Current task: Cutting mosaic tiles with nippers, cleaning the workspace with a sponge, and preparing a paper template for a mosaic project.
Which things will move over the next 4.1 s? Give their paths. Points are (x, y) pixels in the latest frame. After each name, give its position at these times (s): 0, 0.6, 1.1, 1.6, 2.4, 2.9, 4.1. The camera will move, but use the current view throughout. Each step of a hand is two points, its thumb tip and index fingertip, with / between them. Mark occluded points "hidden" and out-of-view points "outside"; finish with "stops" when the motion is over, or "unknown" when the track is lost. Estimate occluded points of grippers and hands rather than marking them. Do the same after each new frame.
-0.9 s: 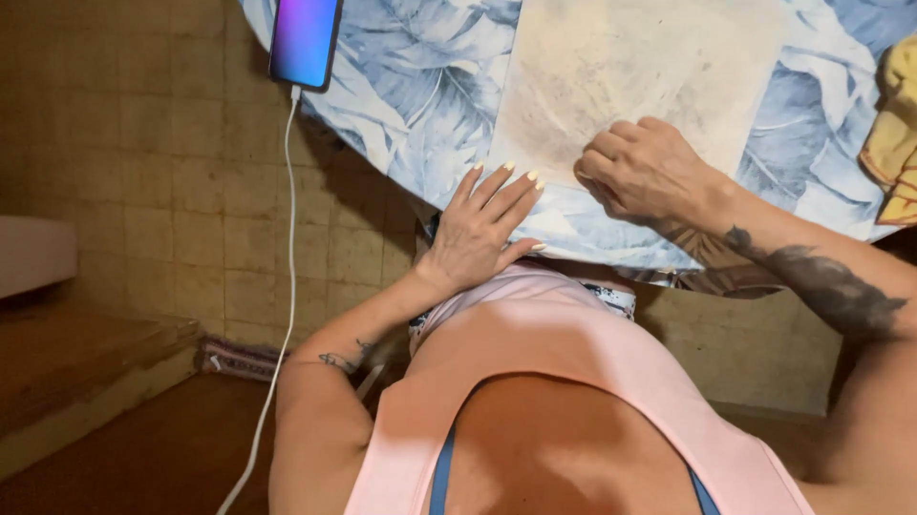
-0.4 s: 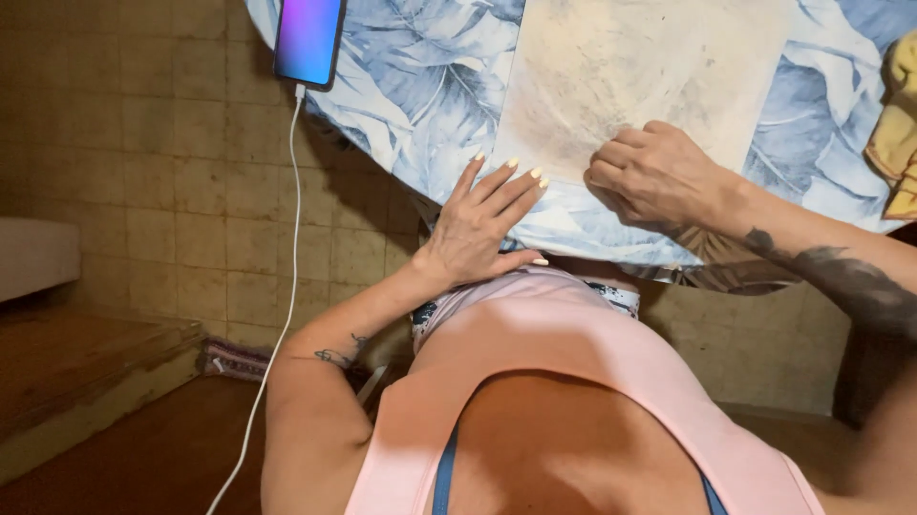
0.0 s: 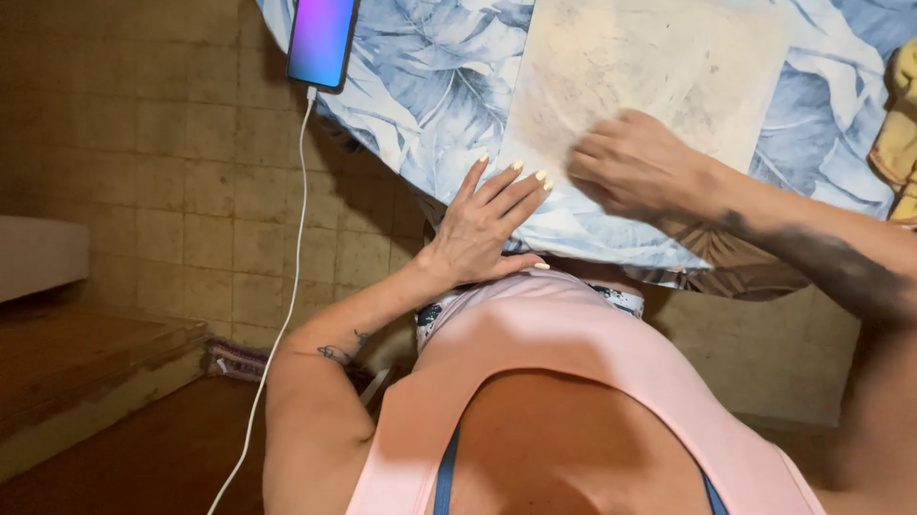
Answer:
small green mosaic tile: hidden hidden hidden (604, 124) (596, 82) (586, 82) hidden
left hand: (549, 266)/(545, 193) (543, 274)/(540, 197) (543, 262)/(549, 192) (590, 141)/(612, 97) (593, 95)/(598, 65) (584, 93)/(592, 64) (556, 257)/(542, 184)
right hand: (573, 180)/(582, 171) (578, 186)/(588, 180) (720, 173)/(711, 170) (608, 113)/(604, 145) (603, 72)/(594, 111) (590, 74)/(591, 124) (529, 148)/(547, 153)

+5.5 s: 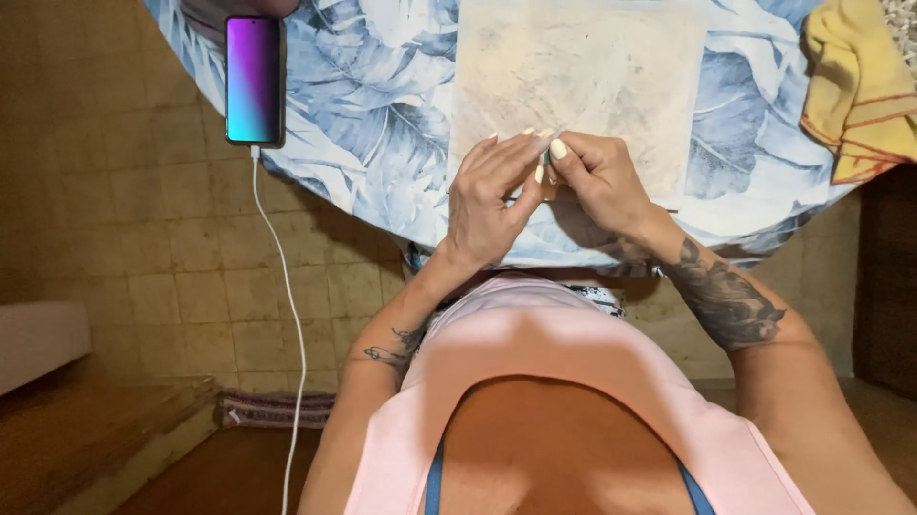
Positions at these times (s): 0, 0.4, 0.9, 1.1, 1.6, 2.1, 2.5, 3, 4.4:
small green mosaic tile: (545, 157) (536, 157) hidden hidden hidden hidden (523, 181) (527, 170) hidden
left hand: (537, 175)/(548, 138) (535, 171)/(539, 139) (515, 260)/(498, 200) (517, 274)/(493, 201) (513, 280)/(490, 204) (510, 280)/(488, 204) (520, 195)/(521, 169) (519, 183)/(519, 168) (505, 261)/(485, 196)
right hand: (552, 146)/(557, 182) (539, 146)/(544, 177) (529, 190)/(544, 184) (457, 158)/(470, 150) (496, 181)/(507, 173) (664, 131)/(660, 126) (533, 185)/(548, 193) (534, 165)/(546, 183) (529, 200)/(542, 190)

